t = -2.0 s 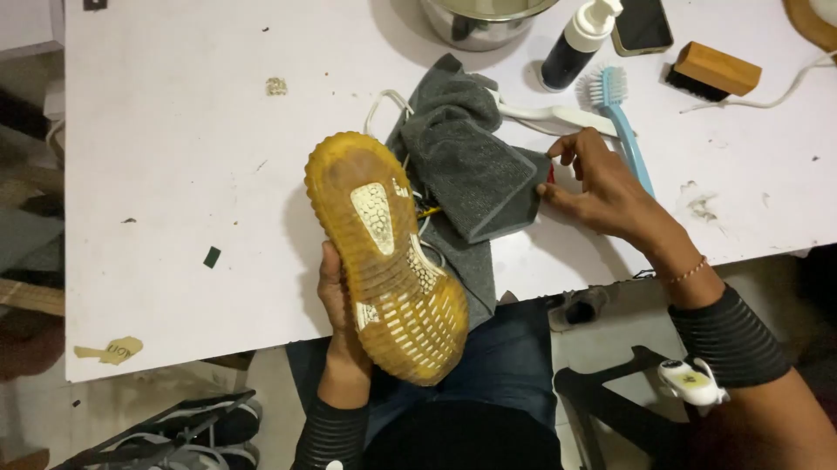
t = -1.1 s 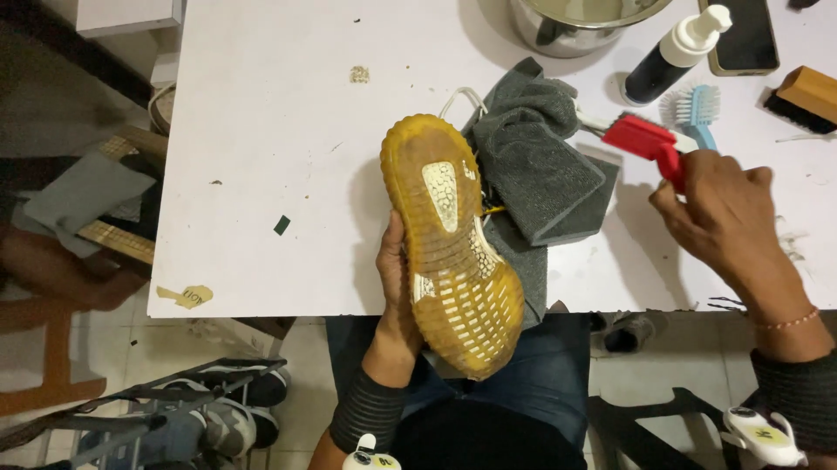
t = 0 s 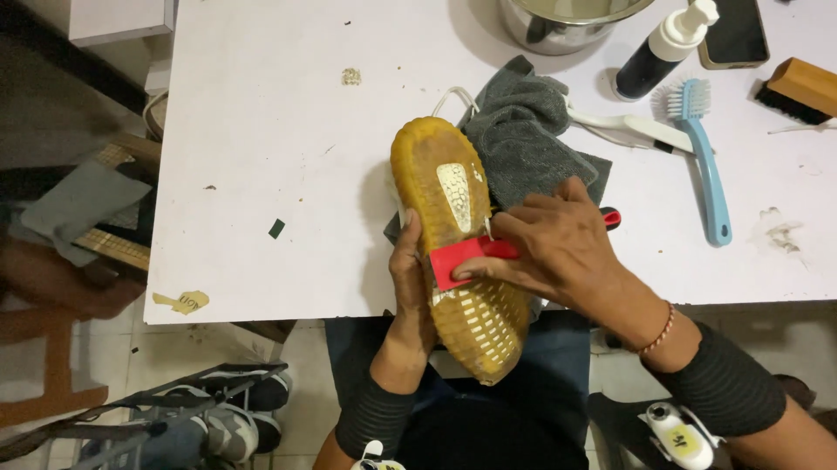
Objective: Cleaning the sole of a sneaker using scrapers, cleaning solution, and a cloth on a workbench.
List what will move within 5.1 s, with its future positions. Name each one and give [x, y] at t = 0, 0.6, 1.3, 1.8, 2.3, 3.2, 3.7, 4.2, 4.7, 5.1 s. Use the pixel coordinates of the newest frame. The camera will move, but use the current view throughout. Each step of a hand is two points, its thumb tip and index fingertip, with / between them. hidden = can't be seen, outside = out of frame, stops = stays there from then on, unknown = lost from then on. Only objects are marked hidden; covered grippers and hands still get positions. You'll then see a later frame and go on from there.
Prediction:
sneaker with amber rubber sole: [458, 249] [445, 244] [442, 245] [447, 241] [434, 241] [432, 233] [418, 229] [424, 223] stops
red brush with black grip: [513, 244] [538, 229] [547, 226] [520, 233] [540, 226] [510, 254] [521, 243] [504, 253] [502, 258] [512, 252]
left hand: [430, 198]/[462, 184] [390, 207]/[429, 181] [395, 214]/[438, 188] [399, 210]/[449, 181] [384, 213]/[425, 185] [380, 199]/[425, 179] [364, 200]/[402, 174] [373, 194]/[421, 170] [366, 192]/[414, 162] [369, 193]/[417, 164]
right hand: [462, 271]/[501, 248] [483, 257]/[528, 232] [485, 262]/[552, 236] [460, 266]/[521, 237] [473, 260]/[544, 236] [448, 296]/[519, 261] [465, 280]/[524, 251] [443, 299]/[506, 258] [436, 300]/[507, 265] [450, 297]/[520, 260]

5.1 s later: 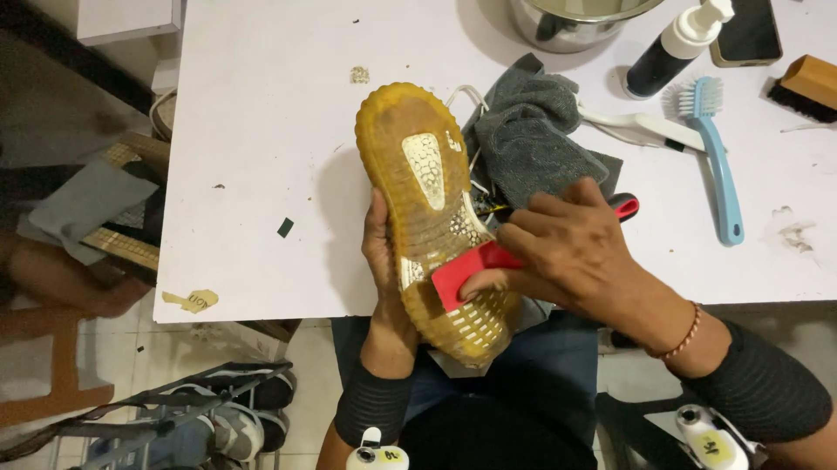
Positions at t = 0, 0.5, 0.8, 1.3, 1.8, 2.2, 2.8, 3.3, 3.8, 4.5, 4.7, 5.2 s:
sneaker with amber rubber sole: [435, 225] [430, 235] [433, 233] [426, 235] [404, 239] [416, 257] [415, 251] [448, 245] [470, 237] [475, 243] [476, 243] [451, 238]
red brush with black grip: [523, 251] [535, 224] [529, 239] [547, 209] [577, 128] [463, 87] [447, 107] stops
dark grey microfiber cloth: [541, 144] [541, 144] [541, 144] [541, 144] [541, 144] [541, 144] [541, 144] [556, 151] [482, 204] [480, 220] [484, 220] [530, 202]
left hand: [378, 192]/[426, 162] [372, 200]/[423, 179] [370, 194]/[414, 166] [365, 200]/[410, 165] [334, 209]/[378, 171] [352, 224]/[397, 194] [356, 217]/[398, 185] [394, 203]/[436, 179] [424, 186]/[473, 176] [415, 179]/[470, 175] [415, 184]/[474, 177] [386, 190]/[436, 164]
right hand: [460, 296]/[531, 259] [487, 280]/[546, 236] [477, 294]/[536, 248] [502, 255]/[550, 218] [532, 130]/[569, 127] [442, 97]/[471, 91] [459, 136]/[483, 90] [565, 102]/[575, 97] [458, 263]/[448, 241] [467, 287]/[423, 249] [473, 289]/[434, 251] [513, 253]/[503, 228]

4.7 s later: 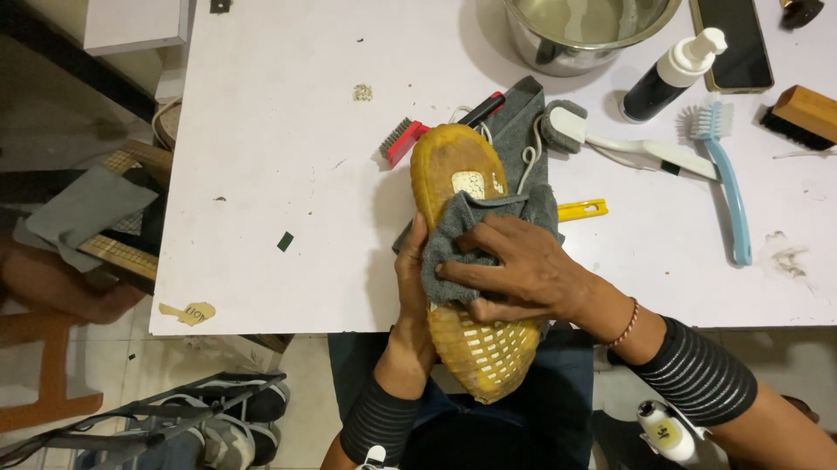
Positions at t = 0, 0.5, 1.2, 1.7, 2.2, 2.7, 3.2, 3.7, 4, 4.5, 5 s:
sneaker with amber rubber sole: [472, 262] [448, 256] [433, 246] [437, 242] [425, 242] [417, 236] [415, 222] [407, 218] stops
dark grey microfiber cloth: [480, 244] [527, 225] [472, 259] [467, 253] [501, 245] [566, 228] [612, 211] stops
left hand: [414, 203]/[471, 197] [384, 208]/[434, 183] [372, 201]/[435, 182] [380, 194]/[430, 172] [371, 199]/[414, 173] [340, 203]/[387, 166] [346, 197]/[383, 168] [347, 237]/[392, 201] [412, 247]/[416, 212] [417, 261]/[411, 217] [420, 261]/[419, 219]
right hand: [469, 308]/[431, 270] [509, 272]/[499, 247] [479, 333]/[437, 298] [458, 334]/[421, 299] [504, 311]/[463, 280] [569, 210]/[567, 162] [469, 350]/[497, 208] [481, 325]/[483, 179] [497, 311]/[476, 193] [728, 33]/[748, 65] [746, 69]/[742, 40]

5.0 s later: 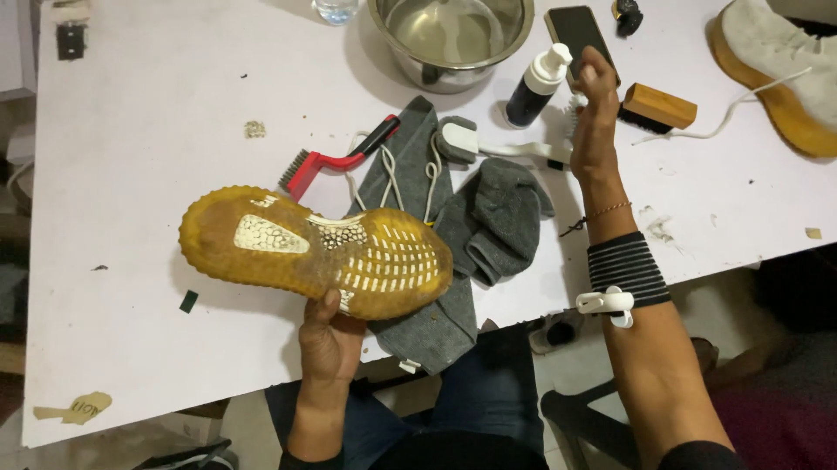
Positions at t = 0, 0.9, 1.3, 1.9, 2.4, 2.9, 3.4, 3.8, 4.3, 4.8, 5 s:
dark foam bottle with white pump: [536, 87] [548, 105] [481, 203] [450, 207] [464, 223] [463, 242] [456, 261] [466, 250] [447, 264] [471, 247] [471, 247]
left hand: [337, 292]/[333, 248] [344, 284]/[339, 242] [340, 284]/[336, 243] [342, 285]/[337, 242] [343, 281]/[337, 243] [344, 279]/[336, 245] [351, 281]/[336, 244] stops
right hand: [588, 76]/[584, 50] [529, 107]/[572, 68] [448, 218]/[475, 170] [429, 237]/[440, 156] [452, 240]/[436, 199] [445, 262]/[431, 226] [468, 274]/[419, 267] [462, 265]/[435, 244] [463, 280]/[412, 273] [460, 269]/[439, 236] [458, 270]/[442, 242]

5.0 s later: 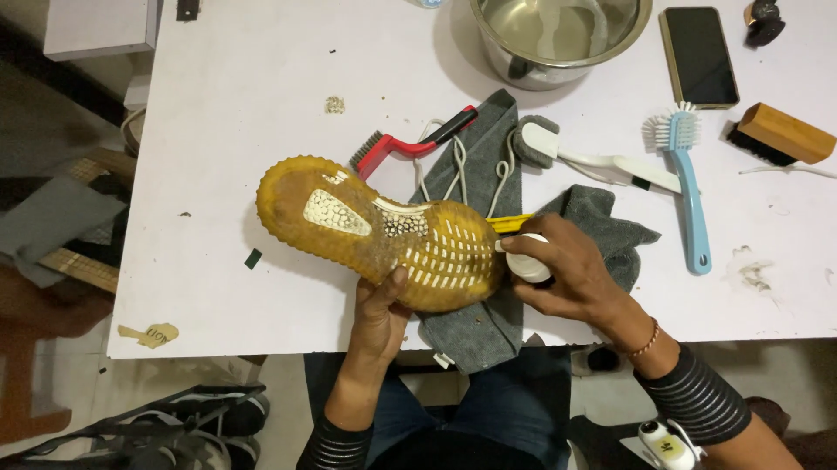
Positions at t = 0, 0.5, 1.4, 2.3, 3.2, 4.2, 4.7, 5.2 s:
sneaker with amber rubber sole: [379, 236] [380, 235] [381, 229] [379, 229] [348, 249] [357, 241] [381, 246] [356, 230]
dark foam bottle with white pump: [530, 258] [520, 259] [517, 272] [550, 259] [623, 83] [616, 95] stops
yellow narrow brush: [509, 223] [509, 223] [509, 223] [509, 223] [509, 223] [507, 224] [503, 224] [519, 173]
left hand: [401, 266]/[393, 229] [406, 264]/[396, 223] [397, 255]/[394, 227] [377, 250]/[388, 222] [313, 286]/[338, 244] [319, 265]/[347, 230] [340, 262]/[376, 237] [318, 254]/[353, 223]
right hand: [511, 279]/[500, 247] [499, 282]/[495, 248] [501, 302]/[485, 272] [519, 269]/[532, 226] [600, 69]/[641, 39] [525, 246]/[522, 224] [501, 243]/[510, 221] [532, 193]/[533, 194]

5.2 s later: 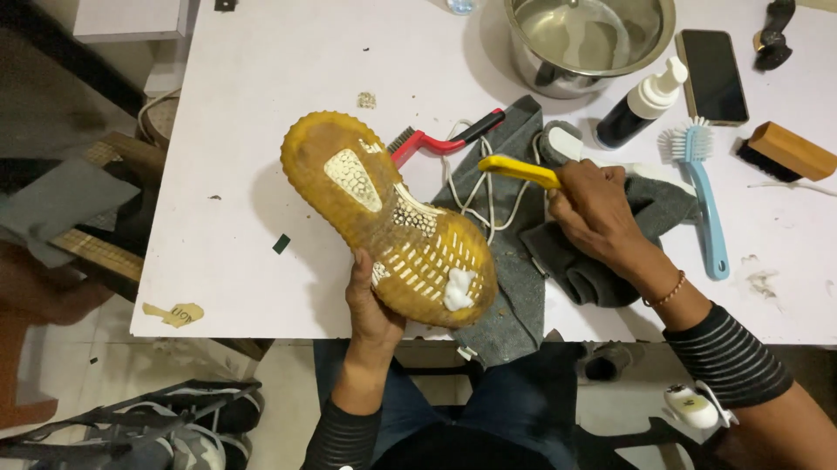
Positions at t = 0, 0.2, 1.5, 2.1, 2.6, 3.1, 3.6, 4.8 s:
sneaker with amber rubber sole: [387, 221] [380, 218] [406, 221] [403, 211] [413, 209] [412, 209] stops
yellow narrow brush: [543, 176] [541, 199] [547, 243] [544, 249] [539, 254] [547, 238] [565, 225] [577, 234]
left hand: [353, 241]/[382, 215] [354, 236]/[374, 211] [381, 234]/[399, 209] [386, 224]/[398, 193] [388, 219]/[409, 191] [381, 226]/[401, 188] [378, 228]/[396, 195] [371, 226]/[393, 196]
right hand: [556, 194]/[557, 196] [551, 203]/[543, 213] [498, 283]/[536, 250] [493, 291]/[535, 256] [489, 300]/[531, 260] [514, 284]/[537, 246] [524, 266]/[549, 233] [535, 278]/[565, 239]

